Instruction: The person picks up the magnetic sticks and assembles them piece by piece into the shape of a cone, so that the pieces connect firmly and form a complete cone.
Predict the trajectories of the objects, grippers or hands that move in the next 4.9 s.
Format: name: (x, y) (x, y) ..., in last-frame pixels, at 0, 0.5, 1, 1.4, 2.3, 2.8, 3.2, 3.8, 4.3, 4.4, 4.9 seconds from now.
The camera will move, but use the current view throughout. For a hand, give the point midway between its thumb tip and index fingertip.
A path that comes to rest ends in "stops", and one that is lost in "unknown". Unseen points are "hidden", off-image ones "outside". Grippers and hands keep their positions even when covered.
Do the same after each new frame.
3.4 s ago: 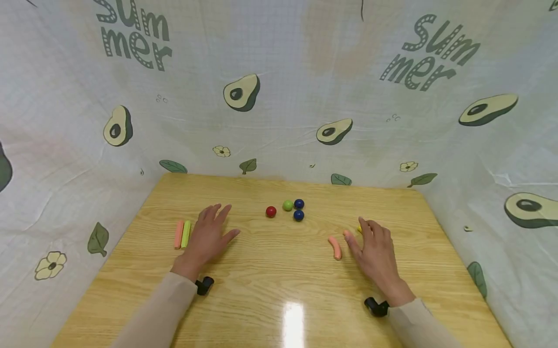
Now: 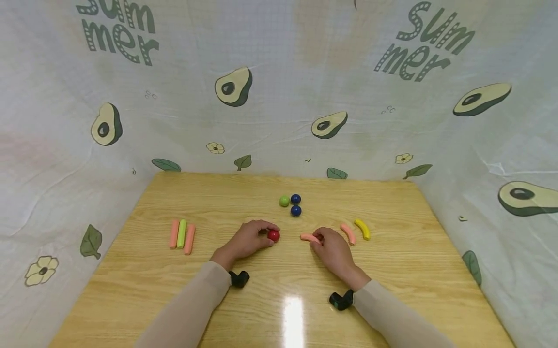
red magnetic ball: (274, 235) (277, 238) (278, 238) (279, 237) (282, 238) (288, 244) (285, 247) stops
curved pink magnetic stick: (310, 238) (296, 237) (295, 239) (290, 251) (286, 255) (273, 252) (271, 250) stops
left hand: (277, 239) (282, 240) (283, 240) (282, 238) (285, 269) (268, 256) (278, 255) stops
right hand: (314, 243) (299, 242) (297, 242) (295, 251) (284, 234) (289, 245) (285, 252) (285, 252) (284, 251) (284, 251) (298, 245)

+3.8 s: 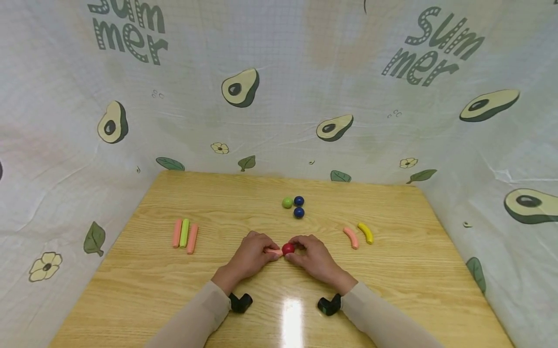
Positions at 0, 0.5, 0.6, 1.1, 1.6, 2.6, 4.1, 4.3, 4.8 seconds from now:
curved pink magnetic stick: (352, 236) (352, 236) (352, 236) (352, 236) (352, 236) (344, 235) (326, 239) (323, 239) (305, 242)
right hand: (288, 254) (287, 253) (288, 252) (302, 247) (347, 234) (347, 233) (326, 240) (323, 240) (304, 242)

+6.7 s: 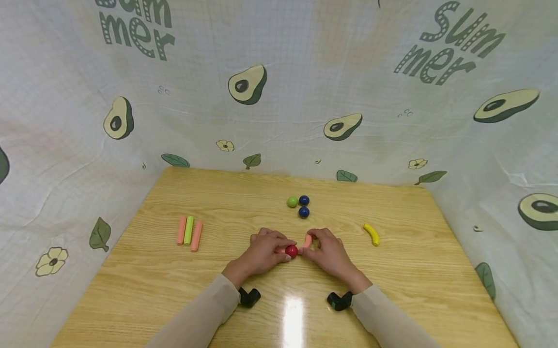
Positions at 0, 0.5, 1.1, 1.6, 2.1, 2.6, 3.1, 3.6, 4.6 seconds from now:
red magnetic ball: (291, 250) (292, 251) (296, 251) (302, 252) (307, 250) (309, 251) (310, 252) (313, 252) (315, 254)
curved pink magnetic stick: (281, 251) (277, 249) (282, 251) (286, 254) (292, 255) (295, 256) (295, 257) (298, 258) (300, 259)
curved pink magnetic stick: (307, 242) (307, 241) (308, 238) (312, 238) (313, 238) stops
left hand: (295, 253) (279, 250) (282, 252) (283, 253) (289, 255) (291, 256) (292, 256) (294, 258) (296, 260)
right hand: (305, 245) (305, 243) (307, 239) (311, 237) (310, 244) (316, 235) (316, 234) (316, 241) (318, 236)

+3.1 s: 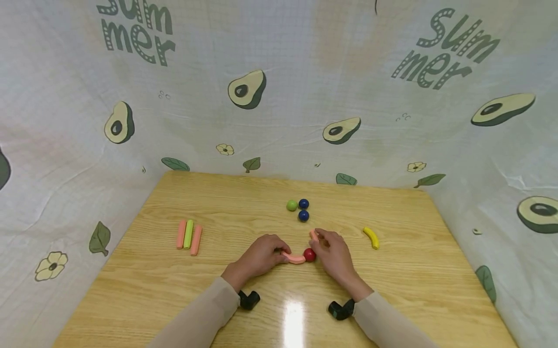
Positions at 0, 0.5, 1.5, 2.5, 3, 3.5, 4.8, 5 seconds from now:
left hand: (291, 259) (294, 262) (296, 264) (297, 263) (297, 262) (300, 222) (308, 228) (309, 228)
right hand: (315, 238) (316, 244) (318, 239) (318, 250) stops

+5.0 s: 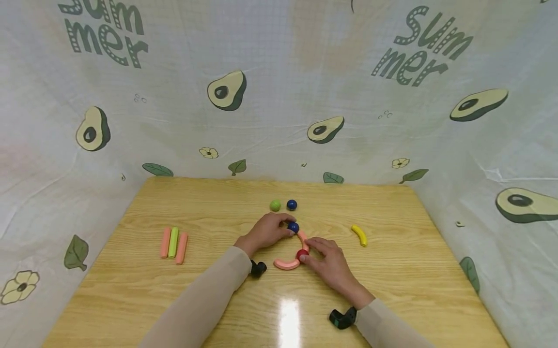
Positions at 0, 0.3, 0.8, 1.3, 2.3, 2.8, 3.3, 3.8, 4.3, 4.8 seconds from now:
red magnetic ball: (303, 255) (302, 255) (302, 255) (300, 255) (299, 256) (288, 258) (287, 259) (277, 262) (269, 267) (267, 266)
curved pink magnetic stick: (286, 266) (286, 266) (286, 266) (286, 266) (285, 263) (273, 259) (273, 258) (267, 257) hidden hidden
curved pink magnetic stick: (304, 241) (304, 240) (303, 240) (303, 241) (302, 240) (299, 248) (299, 250) (293, 260) (287, 268) (288, 267)
dark blue magnetic ball: (293, 227) (292, 227) (293, 227) (293, 228) (293, 228) (297, 232) (298, 232) (300, 242) (296, 250) (294, 251)
left hand: (297, 229) (297, 229) (296, 229) (294, 227) (290, 268) (274, 261) (281, 264) (272, 262) (277, 273) (281, 263)
right hand: (304, 251) (304, 251) (303, 252) (302, 253) (303, 253) (304, 248) (300, 231) (301, 243) (297, 253) (296, 253)

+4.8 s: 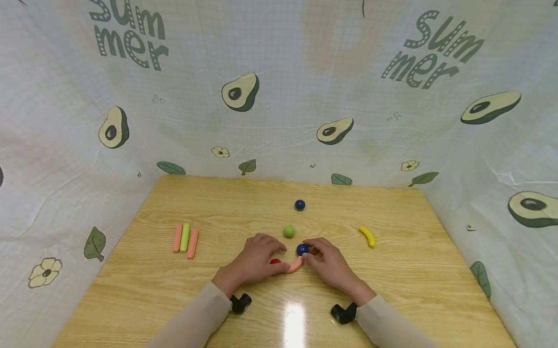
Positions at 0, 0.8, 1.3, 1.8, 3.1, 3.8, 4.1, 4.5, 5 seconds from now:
curved yellow magnetic stick: (369, 236) (369, 236) (369, 236) (365, 235) (350, 237) (334, 238) (320, 239) (314, 238) (313, 239)
left hand: (289, 261) (293, 240) (294, 257) (289, 270) stops
right hand: (304, 252) (307, 248) (342, 231) (371, 231) (350, 241) (333, 242) (319, 243) (313, 241) (312, 241)

